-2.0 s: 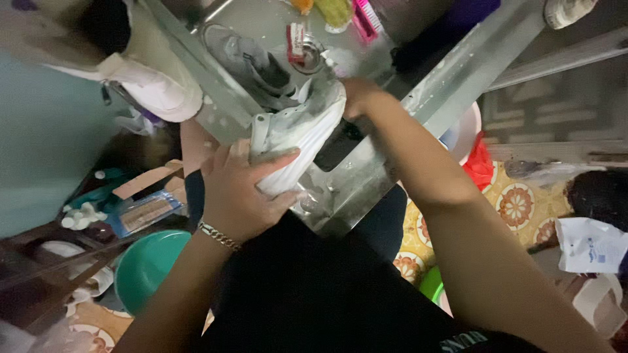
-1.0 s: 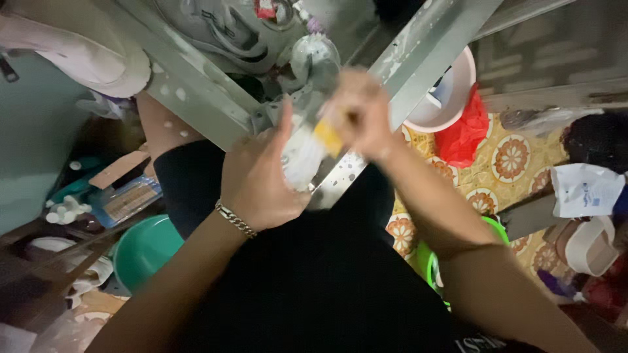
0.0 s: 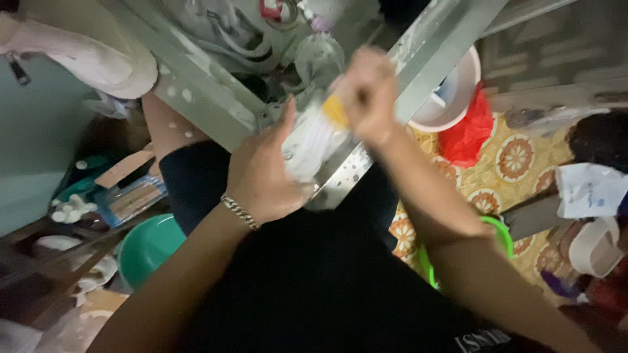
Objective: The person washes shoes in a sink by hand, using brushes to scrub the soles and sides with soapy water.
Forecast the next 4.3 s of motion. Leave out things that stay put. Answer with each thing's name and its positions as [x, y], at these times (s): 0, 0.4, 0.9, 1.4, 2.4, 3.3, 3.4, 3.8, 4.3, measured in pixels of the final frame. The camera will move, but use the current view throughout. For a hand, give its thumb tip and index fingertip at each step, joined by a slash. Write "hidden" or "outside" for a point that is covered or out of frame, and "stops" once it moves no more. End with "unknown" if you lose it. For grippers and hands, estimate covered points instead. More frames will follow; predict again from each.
gray sneaker with white sole: [307, 135] [306, 126] [304, 139] [321, 146] [312, 133] [320, 127] [320, 130] [319, 126] [313, 130]
yellow scrub brush: [337, 110] [317, 168] [328, 117] [400, 99] [368, 136] [371, 128] [381, 122] [387, 93] [379, 115]
left hand: [306, 185]/[290, 97] [311, 184]/[287, 97] [302, 183]/[297, 99] [287, 195]/[302, 114] [345, 164]/[328, 151] [356, 164]/[331, 150] [353, 163]/[333, 149] [345, 160]/[334, 142] [343, 161]/[331, 146]
right hand: [339, 89]/[348, 104] [318, 131]/[322, 138] [332, 89]/[340, 101] [411, 72]/[409, 85] [384, 100]/[378, 113] [374, 86]/[371, 102] [375, 89]/[376, 103] [383, 74]/[385, 91] [373, 93]/[375, 109]

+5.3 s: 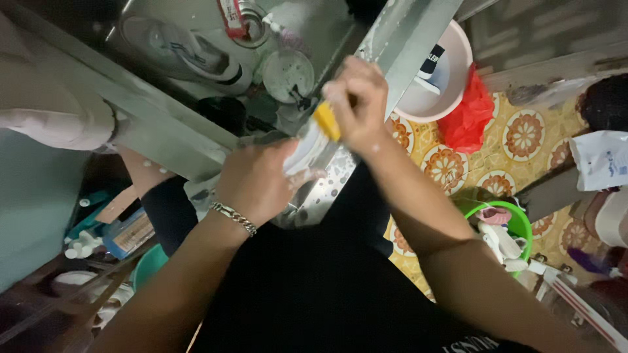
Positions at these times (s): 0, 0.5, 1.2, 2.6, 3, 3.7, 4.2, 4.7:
gray sneaker with white sole: [275, 152] [337, 141] [343, 92] [219, 118] [223, 129] [261, 136] [259, 131] [267, 138]
yellow scrub brush: [328, 121] [426, 66] [374, 148] hidden hidden [294, 186] [303, 177] [312, 130]
left hand: [310, 175]/[293, 151] [333, 180]/[309, 163] [366, 128]/[346, 83] [237, 175]/[203, 172] [246, 185]/[217, 152] [307, 171]/[296, 168] [302, 171]/[289, 158] [301, 186]/[287, 175]
right hand: [325, 98]/[331, 113] [436, 52]/[435, 29] [422, 56]/[430, 96] [302, 64]/[302, 57] [287, 73]/[288, 59] [286, 145]/[294, 148] [306, 131]/[316, 137] [305, 108]/[315, 121]

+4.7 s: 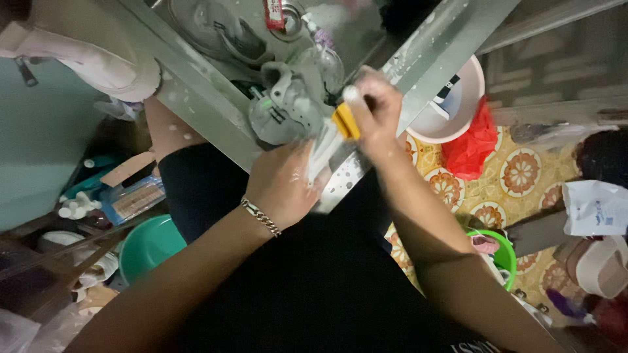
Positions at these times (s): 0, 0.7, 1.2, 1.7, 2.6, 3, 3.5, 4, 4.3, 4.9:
gray sneaker with white sole: [299, 123] [293, 120] [291, 122] [296, 128] [287, 127] [283, 161] [292, 144] [287, 147] [286, 152] [293, 150]
yellow scrub brush: [345, 121] [326, 178] [328, 126] [330, 128] [301, 188] [316, 136] [340, 90] [333, 100] [335, 105] [337, 105]
left hand: [324, 172]/[312, 161] [315, 172]/[305, 164] [315, 179]/[301, 167] [306, 181]/[297, 166] [300, 187]/[284, 172] [283, 204]/[279, 174] [281, 202]/[273, 177] [277, 206]/[265, 180] [278, 206]/[264, 180] [289, 214]/[283, 182]
right hand: [343, 99]/[349, 113] [325, 123]/[329, 137] [320, 106]/[328, 116] [325, 104]/[329, 115] [289, 155]/[305, 161] [325, 93]/[337, 109] [337, 75]/[345, 90] [336, 85]/[340, 100] [337, 87]/[337, 100] [340, 100]/[343, 105]

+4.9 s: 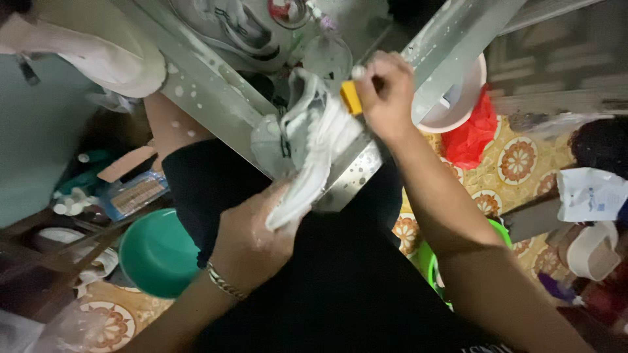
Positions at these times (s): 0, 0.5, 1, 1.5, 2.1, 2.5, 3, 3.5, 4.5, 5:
gray sneaker with white sole: [306, 145] [294, 154] [287, 153] [306, 139] [295, 151] [329, 135] [324, 143] [326, 141] [399, 80] [320, 106]
yellow scrub brush: [351, 97] [333, 129] [324, 142] [354, 74] [376, 91] [409, 95] [437, 70] [440, 75] [464, 83] [356, 176]
left hand: [303, 212]/[297, 178] [295, 207]/[288, 184] [293, 200]/[284, 185] [298, 206]/[288, 181] [343, 123]/[325, 96] [397, 116]/[370, 97] [366, 131]/[367, 102] [363, 141]/[356, 121] [365, 122]/[367, 105] [352, 165]/[337, 163]
right hand: [354, 92]/[358, 98] [326, 94]/[337, 104] [326, 103]/[336, 107] [359, 56]/[364, 70] [398, 59]/[398, 82] [459, 46]/[451, 68] [466, 33]/[456, 60] [454, 44]/[441, 60] [485, 68]/[483, 61] [368, 138]/[375, 157]

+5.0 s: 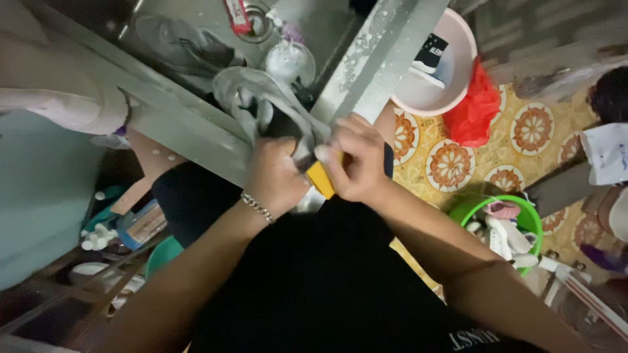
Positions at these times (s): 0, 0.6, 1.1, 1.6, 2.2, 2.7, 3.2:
gray sneaker with white sole: [275, 116] [274, 118] [277, 122] [267, 118] [259, 112] [273, 133] [259, 122]
yellow scrub brush: [323, 176] [337, 167] [336, 170] [318, 163] [297, 166] [312, 35] hidden
left hand: [317, 166]/[301, 167] [323, 165]/[309, 157] [321, 168]/[305, 150] [303, 178]/[302, 136] [307, 169]/[301, 157] [279, 166]/[269, 157] [273, 170]/[261, 149]
right hand: [327, 138]/[339, 155] [341, 138]/[347, 149] [335, 137]/[343, 147] [319, 121]/[330, 133] [294, 135]/[303, 140] [315, 4]/[318, 23] [288, 76]/[287, 78]

